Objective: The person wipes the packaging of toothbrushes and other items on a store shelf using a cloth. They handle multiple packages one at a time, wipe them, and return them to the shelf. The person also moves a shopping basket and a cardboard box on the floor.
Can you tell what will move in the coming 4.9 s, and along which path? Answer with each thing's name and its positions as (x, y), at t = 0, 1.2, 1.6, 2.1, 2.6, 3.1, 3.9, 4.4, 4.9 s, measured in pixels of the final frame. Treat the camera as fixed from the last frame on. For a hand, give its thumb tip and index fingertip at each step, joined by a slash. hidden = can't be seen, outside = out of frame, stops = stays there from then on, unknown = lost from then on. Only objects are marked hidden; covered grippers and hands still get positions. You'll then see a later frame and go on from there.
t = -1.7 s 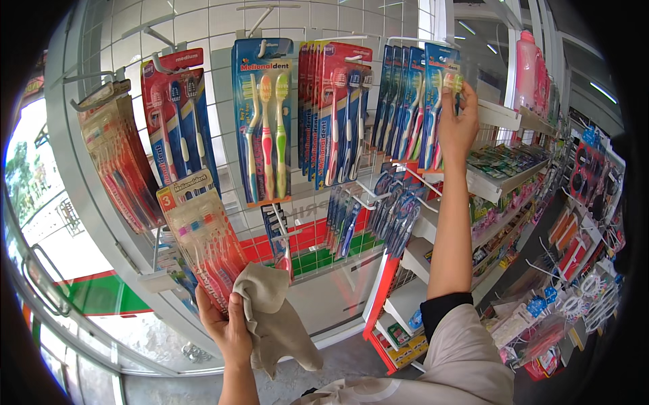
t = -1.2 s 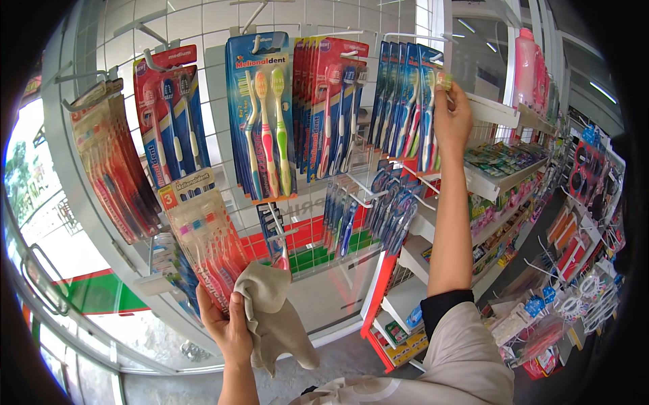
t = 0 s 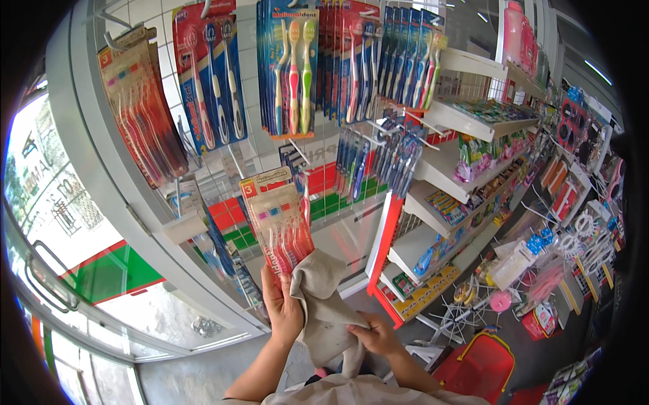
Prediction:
red and beige toothbrush three-pack: (279, 225) (438, 316) (448, 314) (432, 353) (420, 370) (442, 370) (453, 372) (449, 373) (428, 383)
beige cloth: (324, 304) (443, 352) (439, 369) (447, 376) (481, 362) (457, 368) (493, 366) (488, 368) (465, 363)
left hand: (285, 273)/(280, 256) (424, 362)/(429, 343) (429, 359)/(435, 344) (423, 368)/(433, 337) (416, 369)/(425, 338) (435, 383)/(449, 342) (433, 391)/(452, 363) (428, 391)/(445, 363) (421, 380)/(437, 356)
right hand: (347, 328)/(342, 316) (454, 347)/(445, 340) (442, 368)/(445, 358) (476, 357)/(464, 352) (519, 359)/(498, 332) (453, 375)/(457, 365) (476, 377)/(485, 367) (470, 385)/(477, 375) (455, 376)/(460, 369)

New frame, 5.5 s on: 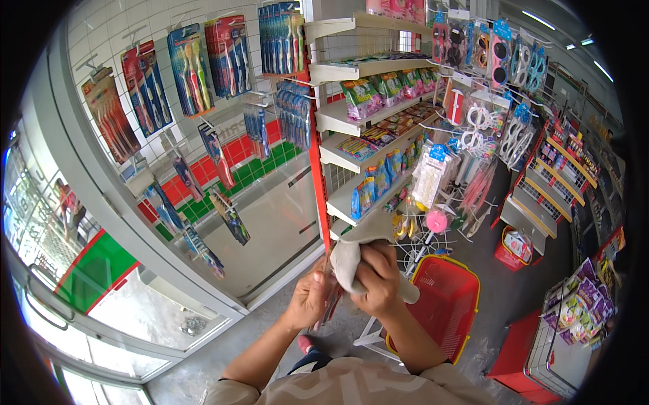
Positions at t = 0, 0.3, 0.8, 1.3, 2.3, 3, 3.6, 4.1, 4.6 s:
red and beige toothbrush three-pack: (332, 289) (322, 284) (325, 275) (330, 273) (271, 249) (256, 250) (249, 217) (178, 171) (132, 115)
beige cloth: (355, 255) (346, 254) (358, 273) (359, 278) (330, 307) (331, 308) (264, 287) (181, 249) (126, 212)
left hand: (310, 270)/(335, 257) (306, 269)/(328, 254) (293, 258)/(328, 251) (296, 251)/(332, 240) (229, 229)/(263, 211) (204, 230)/(247, 209) (197, 234)/(215, 210) (147, 201)/(154, 208) (108, 200)/(113, 195)
right hand: (356, 267)/(352, 253) (359, 272)/(351, 256) (360, 269)/(352, 254) (357, 276)/(351, 259) (334, 315)/(325, 297) (327, 289)/(328, 273) (229, 224)/(226, 215) (147, 182)/(157, 164) (108, 102)/(118, 89)

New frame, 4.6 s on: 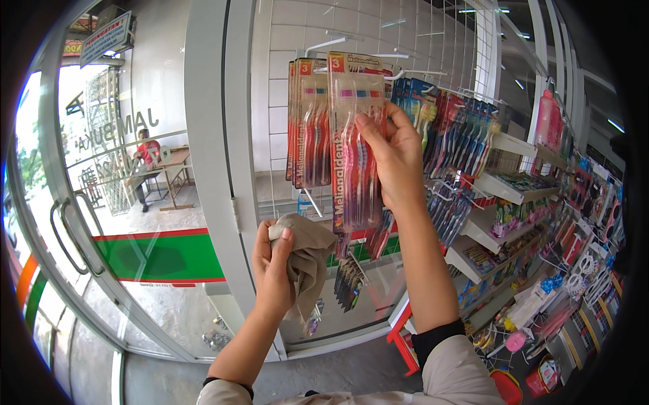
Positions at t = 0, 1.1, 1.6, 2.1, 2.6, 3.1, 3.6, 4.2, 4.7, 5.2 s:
red and beige toothbrush three-pack: (358, 147) (345, 167) stops
beige cloth: (304, 258) (321, 316) outside outside outside outside hidden hidden hidden outside
empty red shopping basket with yellow handles: (505, 389) (505, 389) (505, 389) (505, 389) outside hidden hidden hidden hidden hidden
left hand: (283, 230)/(285, 224) (255, 302)/(307, 296) (423, 368)/(421, 386) outside outside outside unknown
right hand: (361, 115)/(365, 105) (358, 304)/(355, 267) outside/(437, 402) outside outside unknown

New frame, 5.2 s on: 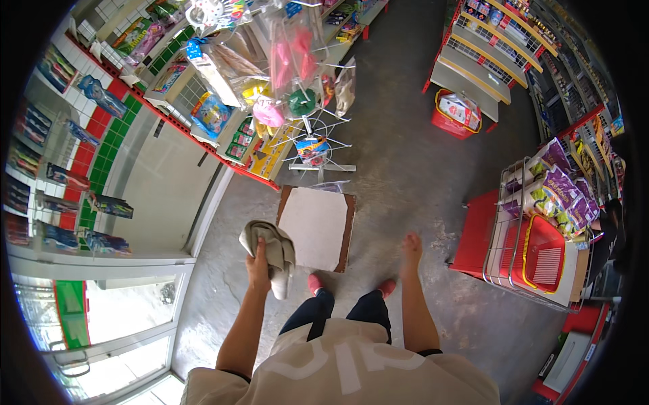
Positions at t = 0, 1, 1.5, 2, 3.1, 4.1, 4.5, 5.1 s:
beige cloth: (272, 253) (267, 228) (306, 243) (397, 241) (400, 247) (263, 191) (263, 154) (269, 153)
white stool with cardboard-covered top: (315, 228) (312, 232) (357, 253) (435, 260) (455, 247) (455, 247) hidden hidden
wire display stand with party glasses and accessories: (284, 61) (284, 61) (284, 61) (284, 61) (284, 61) (283, 39) (278, 46) (280, 54)
left hand: (261, 238)/(267, 239) (281, 228)/(275, 231) (319, 247)/(313, 247) (410, 247)/(398, 245) (401, 234)/(392, 237) (236, 170)/(246, 176) (247, 123)/(232, 133) (267, 111)/(257, 118)
right hand: (407, 235)/(409, 233) (345, 238)/(350, 238) (395, 264)/(398, 263) (461, 275)/(460, 274) (444, 245)/(449, 239) (318, 38)/(313, 36) (298, 56)/(293, 54) (285, 49)/(284, 48)

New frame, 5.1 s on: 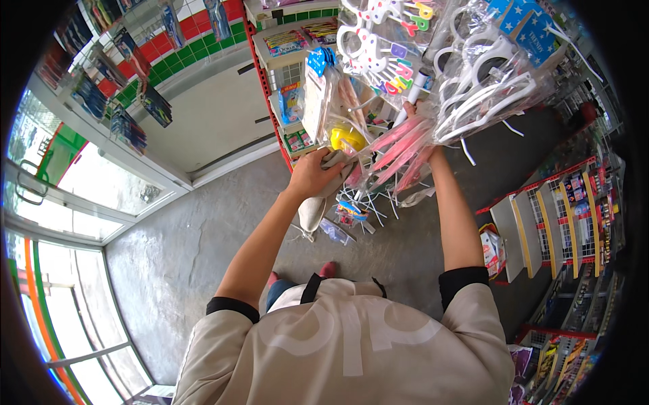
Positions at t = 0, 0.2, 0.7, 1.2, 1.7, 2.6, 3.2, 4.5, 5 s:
beige cloth: (315, 200) (316, 201) (297, 209) (269, 226) (239, 243) (183, 258) (168, 240) (180, 184) (184, 185)
wire display stand with party glasses and accessories: (398, 122) (398, 125) (387, 126) (362, 139) (325, 151) (237, 151) (212, 139) (223, 99) (224, 103)
left hand: (343, 165)/(331, 159) (338, 163)/(326, 162) (316, 173)/(308, 166) (287, 191)/(280, 187) (248, 211)/(243, 206) (180, 228)/(176, 226) (164, 215)/(160, 214) (181, 155)/(177, 154) (183, 158)/(179, 158)
right hand: (405, 114)/(405, 110) (404, 115)/(405, 111) (394, 131)/(395, 125) (371, 142)/(372, 134) (330, 160)/(331, 149) (227, 167)/(227, 155) (205, 155)/(203, 144) (237, 110)/(233, 100) (231, 104)/(225, 94)

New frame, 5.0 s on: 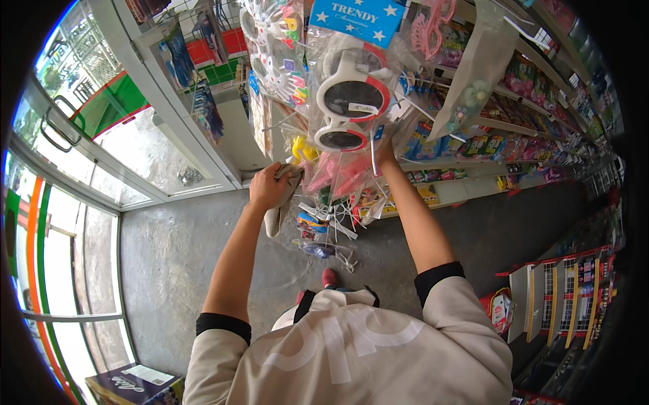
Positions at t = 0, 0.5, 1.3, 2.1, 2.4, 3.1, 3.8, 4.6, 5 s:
beige cloth: (281, 202) (280, 200) (269, 200) (259, 210) (260, 214) (264, 215) (266, 207) (271, 204) (271, 201)
wire display stand with party glasses and accessories: (337, 127) (337, 117) (329, 120) (328, 126) (327, 126) (326, 128) (329, 116) stops
left hand: (290, 174)/(280, 171) (287, 169)/(278, 165) (274, 167)/(264, 167) (258, 175)/(252, 176) (260, 179)/(252, 179) (264, 182)/(256, 180) (271, 176)/(260, 171) (271, 169)/(260, 168) (274, 166)/(261, 164)
right hand: (360, 138)/(357, 125) (352, 131)/(351, 117) (340, 126)/(340, 109) (348, 136)/(343, 128) (347, 135)/(341, 131) (337, 141)/(338, 134) (347, 137)/(350, 128) (338, 136)/(343, 135) (340, 131)/(342, 124)

